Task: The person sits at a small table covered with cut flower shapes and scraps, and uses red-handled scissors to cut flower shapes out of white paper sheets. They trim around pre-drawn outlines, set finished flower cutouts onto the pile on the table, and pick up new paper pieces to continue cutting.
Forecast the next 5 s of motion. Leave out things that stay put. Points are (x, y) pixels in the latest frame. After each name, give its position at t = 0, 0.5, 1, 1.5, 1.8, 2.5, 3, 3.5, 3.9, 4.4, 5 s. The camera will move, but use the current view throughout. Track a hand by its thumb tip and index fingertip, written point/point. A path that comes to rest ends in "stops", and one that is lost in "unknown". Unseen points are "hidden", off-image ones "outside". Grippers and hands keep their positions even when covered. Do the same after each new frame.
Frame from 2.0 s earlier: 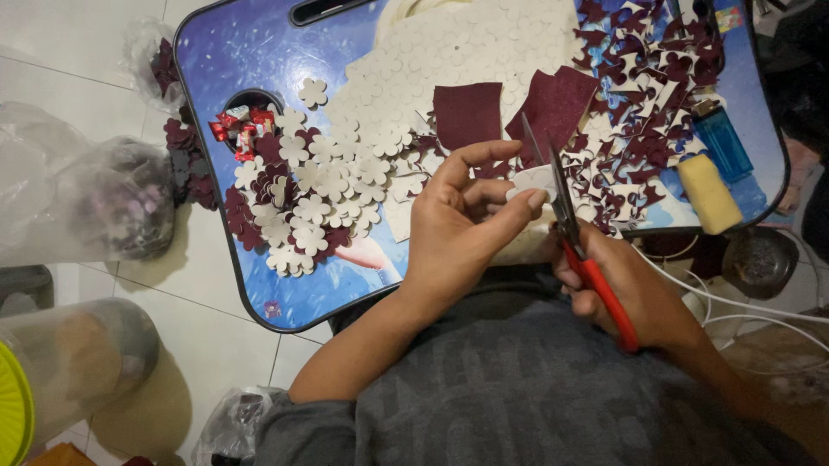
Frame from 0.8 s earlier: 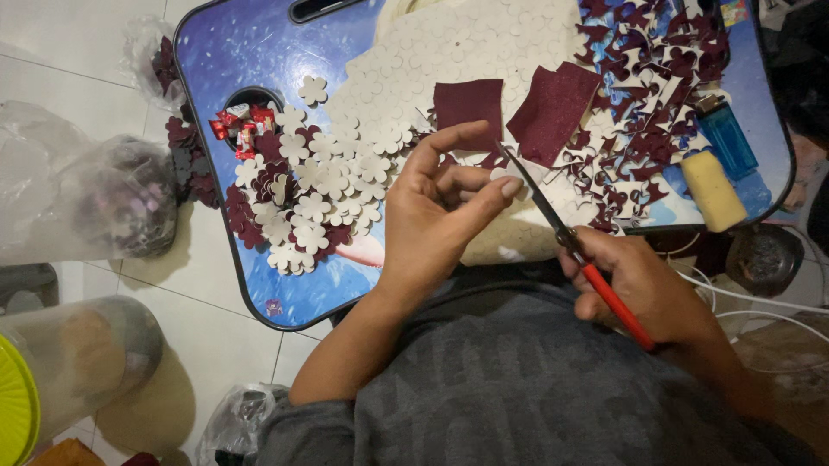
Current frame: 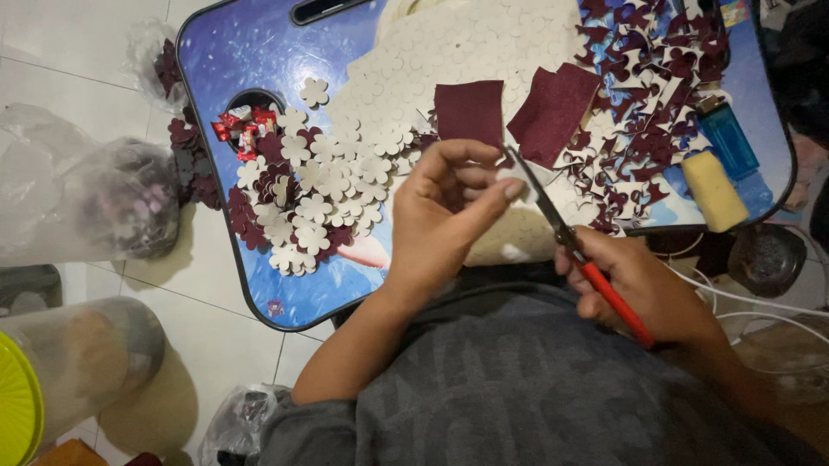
small white flower cutout: (514, 183) (556, 193) (557, 188) (560, 204) (559, 207) (543, 196) (522, 188) (524, 185) (535, 200) (529, 190) (530, 190)
left hand: (513, 189)/(498, 156) (550, 205)/(545, 198) (556, 204)/(549, 200) (558, 206)/(549, 183) (557, 208)/(550, 186) (532, 198)/(527, 175) (515, 186)/(514, 163) (532, 199)/(511, 148) (542, 213)/(521, 153) (532, 205)/(508, 139) (535, 203)/(509, 139)
right hand: (573, 308)/(566, 275) (603, 295)/(552, 263) (589, 291)/(562, 264) (612, 301)/(545, 246) (608, 300)/(542, 245) (591, 297)/(563, 265) (580, 303)/(566, 275) (578, 302)/(555, 258) (603, 305)/(543, 231) (602, 300)/(563, 273) (589, 304)/(551, 257)

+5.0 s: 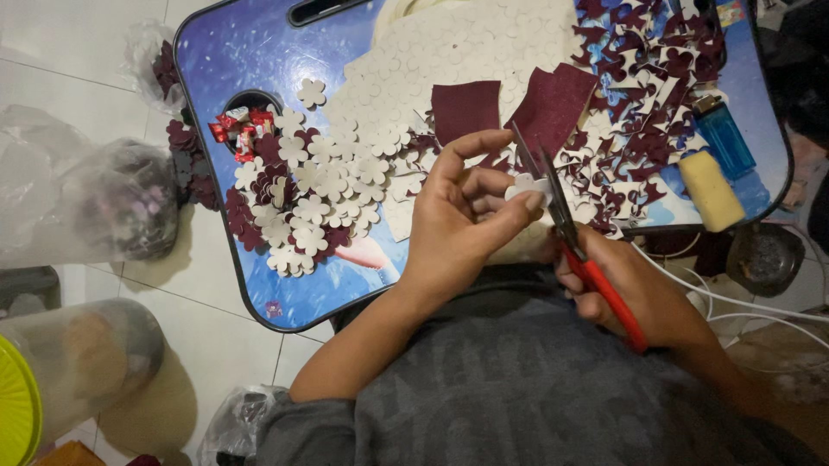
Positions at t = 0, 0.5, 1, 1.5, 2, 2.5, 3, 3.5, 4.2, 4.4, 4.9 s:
small white flower cutout: (528, 190) (523, 185) (519, 185) (518, 183) (539, 191) (545, 195) (557, 198) (556, 195) (560, 217) (554, 215) (545, 212)
left hand: (534, 203)/(507, 140) (523, 201)/(490, 129) (510, 189)/(475, 121) (505, 189)/(481, 135) (536, 207)/(524, 178) (536, 200)/(533, 191) (545, 205)/(544, 199) (545, 199)/(538, 180) (551, 219)/(546, 193) (544, 217)/(543, 192) (530, 204)/(533, 186)
right hand: (588, 304)/(550, 257) (583, 310)/(564, 272) (582, 313)/(570, 283) (577, 315)/(571, 282) (599, 296)/(550, 264) (604, 292)/(560, 266) (593, 294)/(562, 266) (592, 290)/(557, 264) (616, 303)/(549, 242) (613, 305)/(562, 270) (604, 303)/(565, 271)

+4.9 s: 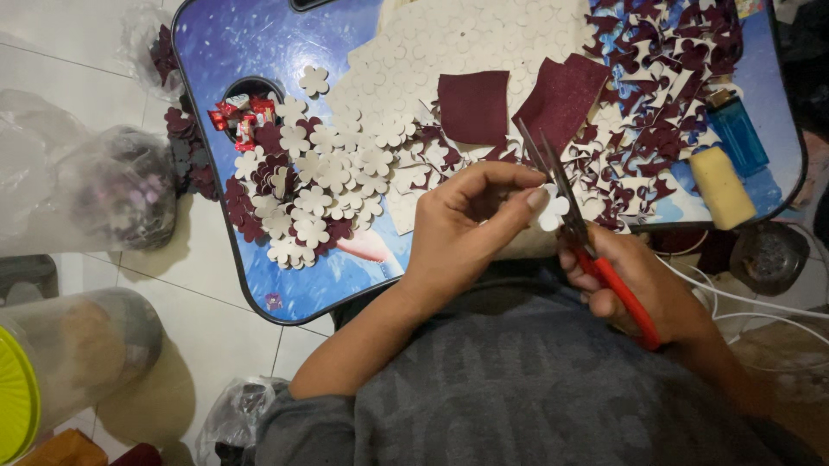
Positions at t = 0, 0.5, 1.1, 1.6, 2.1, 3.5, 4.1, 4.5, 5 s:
red-handled scissors: (582, 238) (577, 239) (613, 197) (610, 200) (608, 203) (557, 218) (557, 220) (553, 218) (560, 228)
small white flower cutout: (551, 207) (536, 204) (526, 167) (519, 161) hidden hidden hidden hidden hidden
maroon-backed paper piece with flower outlines: (474, 107) (474, 107) (474, 107) (474, 107) (474, 107) (504, 120) (503, 129) (503, 127) (529, 161)
left hand: (535, 199)/(539, 180) (525, 197)/(528, 184) (481, 143)/(511, 126) (456, 135)/(502, 117) (360, 134)/(322, 93) (498, 148)/(487, 116) (498, 157)/(489, 134) (498, 155)/(491, 135) (512, 164)/(505, 141)
right hand: (609, 301)/(568, 267) (589, 303)/(579, 269) (657, 232)/(597, 240) (642, 233)/(592, 239) (637, 243)/(589, 240) (564, 291)/(538, 242) (552, 280)/(554, 257) (543, 268)/(550, 259) (562, 285)/(535, 253)

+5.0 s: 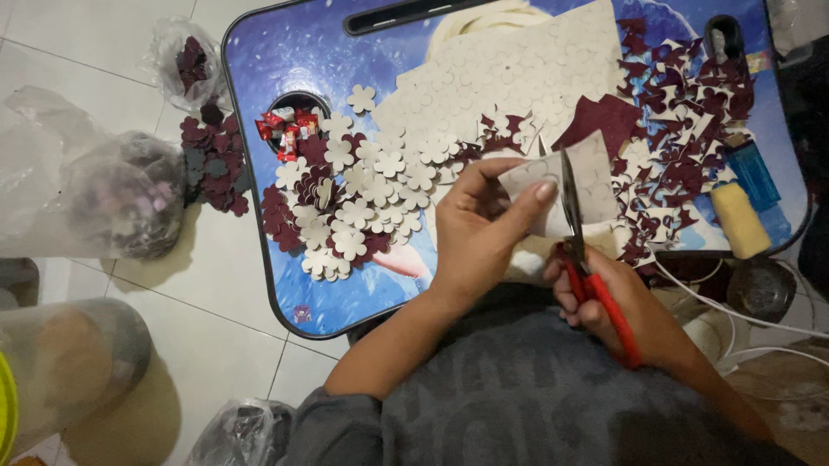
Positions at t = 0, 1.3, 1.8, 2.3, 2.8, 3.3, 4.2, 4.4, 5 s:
red-handled scissors: (579, 254) (595, 246) (587, 253) (582, 254) (579, 254) (572, 259) (572, 261) (568, 265) (564, 272)
maroon-backed paper piece with flower outlines: (563, 186) (485, 170) (543, 211) (545, 216) (541, 218) (525, 220) (522, 221) (514, 223) (498, 234)
left hand: (540, 190)/(532, 169) (488, 178)/(492, 146) (539, 216)/(547, 191) (545, 222)/(546, 195) (540, 223)/(541, 186) (528, 221)/(510, 156) (522, 225)/(498, 151) (517, 225)/(485, 141) (503, 227)/(473, 138)
right hand: (587, 308)/(549, 277) (582, 293)/(560, 264) (594, 310)/(557, 254) (584, 307)/(556, 247) (587, 305)/(564, 280) (573, 319)/(562, 284) (579, 320)/(563, 290) (573, 324)/(567, 295) (565, 333)/(568, 295)

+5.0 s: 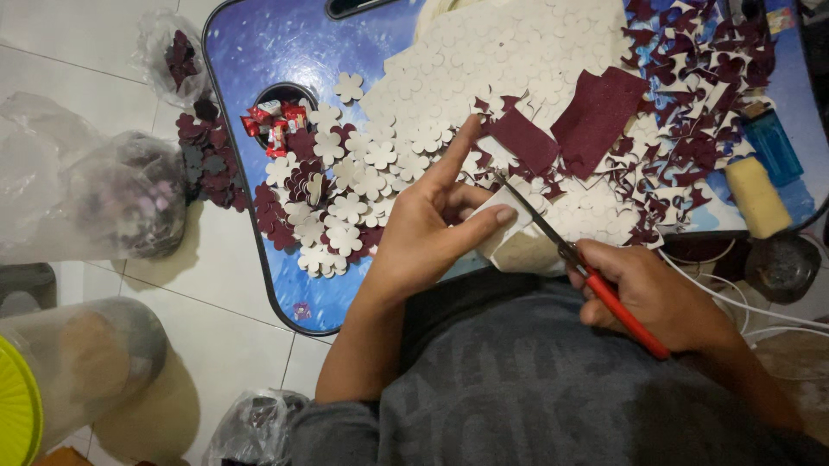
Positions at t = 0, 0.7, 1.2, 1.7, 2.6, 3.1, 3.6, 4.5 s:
red-handled scissors: (571, 255) (591, 257) (593, 251) (594, 249) (599, 254) (585, 254) (582, 255) (612, 241)
maroon-backed paper piece with flower outlines: (500, 220) (556, 226) (579, 226) (583, 225) (571, 239) (538, 236) (518, 226) (492, 179)
left hand: (504, 214)/(470, 120) (547, 220)/(523, 144) (562, 226)/(549, 211) (563, 222)/(549, 220) (562, 231)/(559, 193) (535, 222)/(541, 192) (520, 213)/(507, 189) (488, 178)/(482, 145)
right hand: (573, 318)/(576, 279) (621, 308)/(549, 254) (616, 303)/(555, 261) (610, 299)/(564, 280) (624, 308)/(549, 262) (614, 303)/(574, 292) (608, 311)/(582, 296) (637, 286)/(578, 263)

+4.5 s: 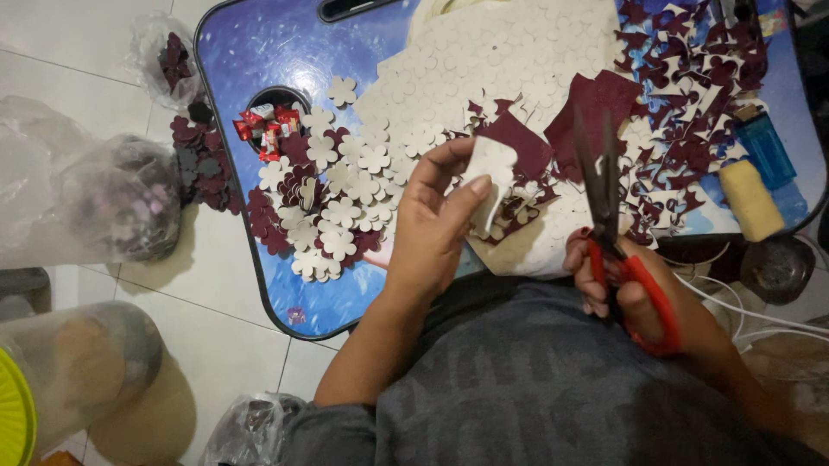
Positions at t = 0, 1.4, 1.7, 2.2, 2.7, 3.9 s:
red-handled scissors: (607, 243) (580, 253) (577, 256) (577, 255) (577, 256) (581, 249)
maroon-backed paper piece with flower outlines: (487, 181) (508, 211) (511, 215) (511, 216) (509, 217) (519, 199)
left hand: (483, 181)/(477, 148) (524, 224)/(503, 147) (526, 224)/(506, 141) (526, 227)/(513, 148) (523, 228)/(508, 144) (543, 213)/(472, 116)
right hand: (632, 289)/(574, 265) (594, 317)/(555, 270) (584, 323)/(556, 274) (592, 321)/(555, 274) (597, 317)/(567, 288) (588, 314)/(560, 271)

